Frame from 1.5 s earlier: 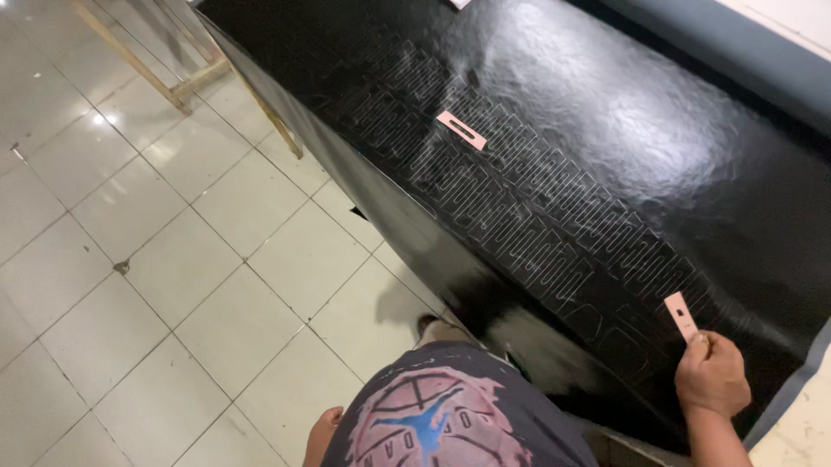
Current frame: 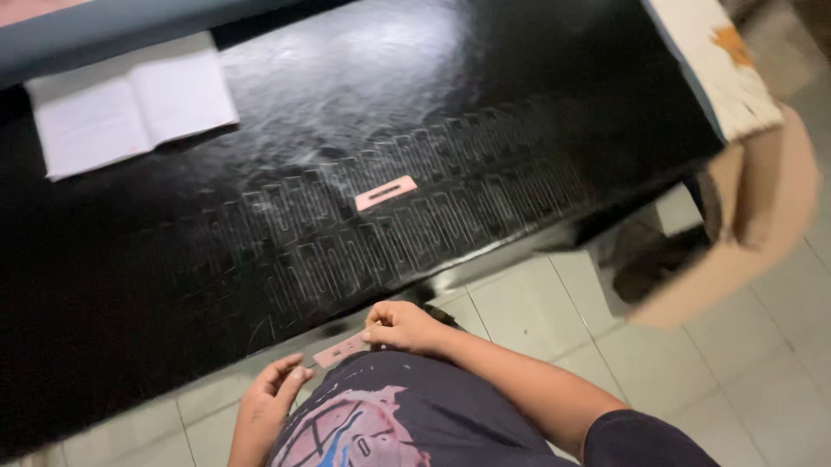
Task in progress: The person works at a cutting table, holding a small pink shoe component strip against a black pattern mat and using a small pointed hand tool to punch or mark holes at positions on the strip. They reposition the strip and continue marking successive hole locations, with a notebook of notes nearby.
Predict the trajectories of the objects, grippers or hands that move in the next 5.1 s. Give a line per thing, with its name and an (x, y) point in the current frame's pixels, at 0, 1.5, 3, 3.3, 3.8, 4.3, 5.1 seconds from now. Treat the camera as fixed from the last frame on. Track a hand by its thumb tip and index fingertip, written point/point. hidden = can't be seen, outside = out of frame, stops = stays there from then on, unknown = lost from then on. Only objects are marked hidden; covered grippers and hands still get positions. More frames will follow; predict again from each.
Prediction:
pink template strip with two holes: (343, 349) (158, 351) outside outside (9, 244) stops
thin pointed marking tool: hidden (154, 344) outside outside (22, 229) stops
left hand: (301, 368)/(303, 355) (64, 463)/(49, 451) outside outside (10, 268)/outside stops
right hand: (362, 335)/(367, 335) (162, 358)/(155, 341) outside outside (31, 263)/(14, 220) stops

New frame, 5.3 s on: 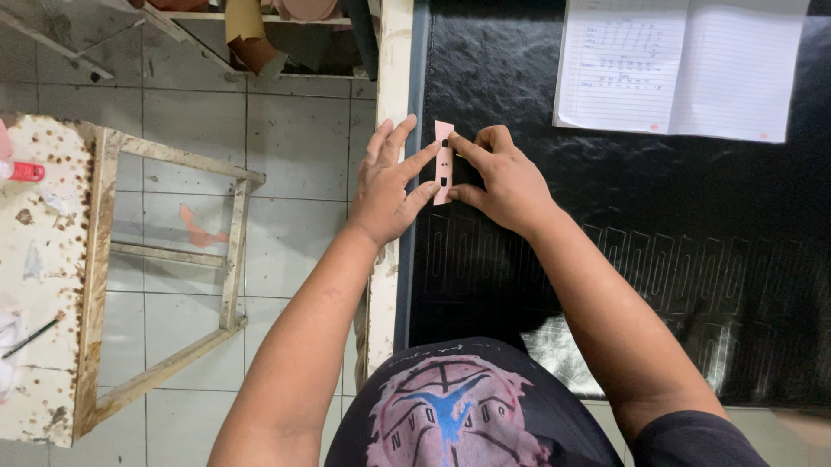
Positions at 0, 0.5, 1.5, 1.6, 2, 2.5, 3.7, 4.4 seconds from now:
thin pointed marking tool: (460, 154) (465, 141) (439, 117) (439, 117) (459, 121) (460, 202) (457, 173) (481, 147)
left hand: (436, 189)/(441, 148) (442, 187)/(448, 172) (450, 180)/(449, 161) (441, 185)/(446, 180) (436, 191)/(443, 179) (440, 192)/(445, 176) (443, 199)/(444, 142) (439, 197)/(445, 172)
right hand: (453, 200)/(452, 134) (457, 155)/(462, 133) (431, 101)/(437, 96) (431, 101)/(436, 95) (459, 112)/(465, 107) (468, 203)/(470, 196) (464, 168)/(467, 164) (464, 146)/(465, 140)

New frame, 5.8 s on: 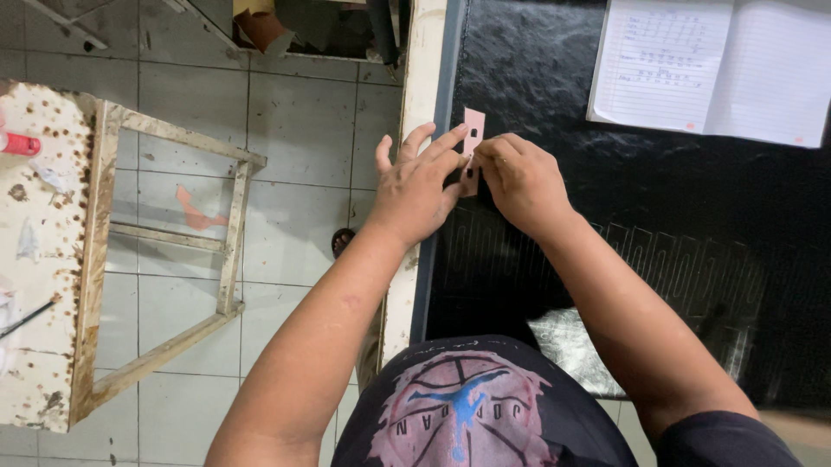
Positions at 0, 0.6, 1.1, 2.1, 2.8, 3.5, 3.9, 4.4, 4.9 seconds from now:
pink template strip with two holes: (471, 153) (474, 154) (494, 158) stops
thin pointed marking tool: (474, 154) (495, 166) (512, 175) (505, 176) (513, 168) (489, 145) (493, 160) (499, 179) (505, 198)
left hand: (459, 190)/(464, 170) (462, 192)/(472, 151) (482, 194)/(490, 137) (486, 193)/(492, 152) (483, 185)/(490, 156) (488, 192)/(492, 191) (478, 185)/(490, 173) stops
right hand: (486, 155)/(484, 149) (513, 152)/(505, 147) (505, 199)/(510, 157) (495, 201)/(501, 155) (512, 187)/(515, 155) (489, 134)/(497, 131) (495, 99)/(495, 97) (515, 130)/(517, 126) (512, 206)/(512, 199)

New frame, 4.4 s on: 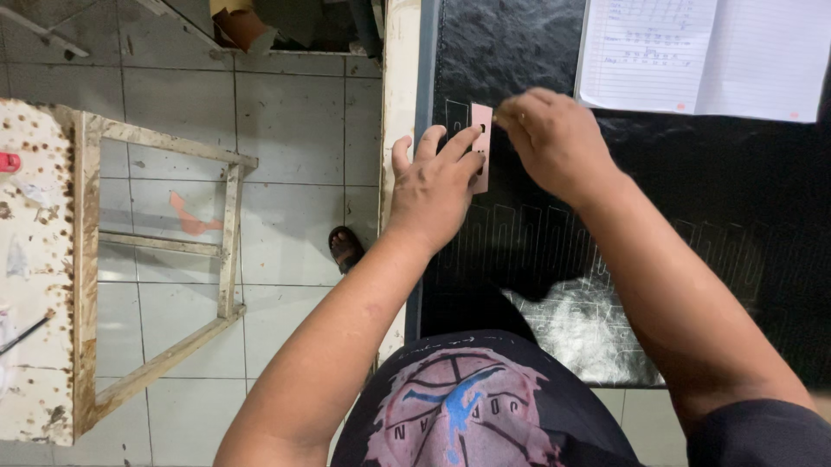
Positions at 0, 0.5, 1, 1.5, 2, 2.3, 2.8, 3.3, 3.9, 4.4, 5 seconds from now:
pink template strip with two holes: (482, 148) (482, 149) (480, 147) (481, 148) (480, 148) (481, 149) (481, 149) (480, 148) (503, 150) stops
thin pointed marking tool: (486, 172) (493, 192) (491, 171) (489, 149) (490, 152) (499, 128) (495, 147) (488, 170) (527, 171) (524, 173) (523, 141)
left hand: (468, 181)/(479, 162) (471, 177)/(477, 164) (475, 194)/(476, 155) (483, 188)/(476, 127) (479, 189)/(471, 170) (471, 186)/(471, 167) (475, 191)/(470, 169) (470, 194)/(471, 170) (497, 196)/(497, 132) (488, 186)/(500, 142) (493, 201)/(500, 162)
right hand: (500, 120)/(503, 117) (501, 199)/(500, 192) (485, 179)/(484, 171) (497, 149)/(501, 145) (500, 156)/(501, 147) (504, 132)/(503, 125) (502, 144)/(506, 140) (495, 178)/(498, 172) (516, 194)/(523, 152) (511, 198)/(514, 150) (515, 147)/(518, 107)

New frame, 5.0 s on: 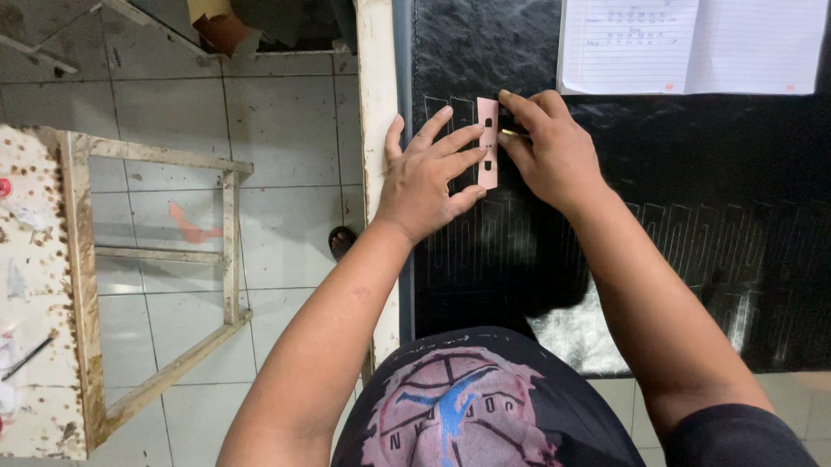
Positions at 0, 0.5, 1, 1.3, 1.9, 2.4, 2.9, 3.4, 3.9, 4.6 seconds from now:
thin pointed marking tool: (509, 132) (511, 122) (486, 135) (492, 124) (502, 103) (500, 187) (499, 166) (497, 146) (499, 144) (501, 121)
left hand: (482, 196)/(486, 155) (482, 195)/(487, 154) (486, 181)/(488, 156) (482, 183)/(487, 153) (484, 179)/(485, 154) (483, 182)/(486, 154) (478, 194)/(482, 163) (481, 189)/(481, 122) (479, 191)/(485, 151) (477, 191)/(482, 160)
right hand: (501, 139)/(502, 98) (497, 137)/(499, 101) (490, 126)/(496, 123) (485, 120)/(490, 112) (508, 99)/(511, 95) (509, 193)/(510, 185) (492, 189)/(492, 181) (504, 146)/(508, 141) (505, 149)/(508, 143) (506, 124)/(505, 118)

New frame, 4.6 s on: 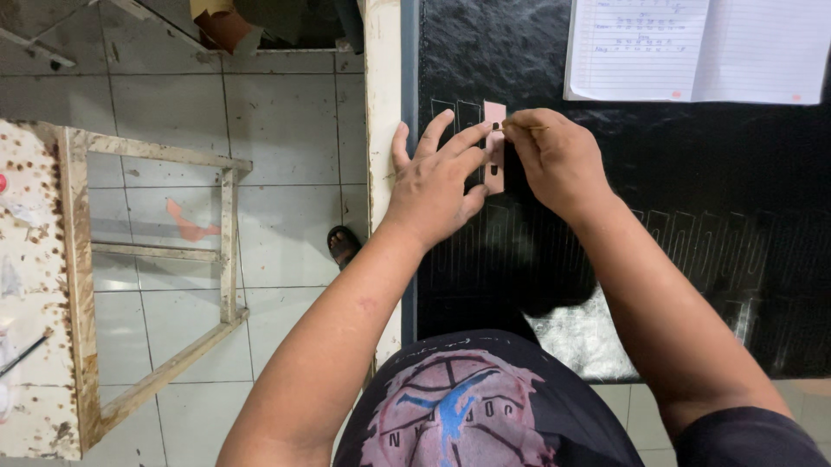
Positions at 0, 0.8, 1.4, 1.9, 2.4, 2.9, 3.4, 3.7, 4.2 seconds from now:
pink template strip with two holes: (495, 148) (493, 148) (491, 149) (490, 150) (488, 154) (489, 154) (520, 147) stops
thin pointed marking tool: (506, 126) (504, 173) (641, 127) (769, 84) (669, 78) (671, 57) (568, 162) (545, 170) (539, 177)
open lined notebook: (699, 45) (699, 45) (700, 35) (713, 16) outside outside (730, 13) stops
left hand: (481, 195)/(486, 164) (482, 195)/(486, 162) (478, 201)/(484, 153) (477, 202)/(483, 155) (474, 203)/(480, 158) (475, 204)/(482, 158) (510, 198)/(515, 148) (500, 183)/(514, 154) (499, 186)/(511, 157)
right hand: (511, 128)/(511, 122) (516, 168)/(518, 163) (750, 51)/(825, 34) (705, 101)/(827, 54) (642, 65)/(678, 33) (638, 55)/(690, 3) (550, 167)/(561, 133) (535, 177)/(536, 133) (527, 189)/(526, 143)

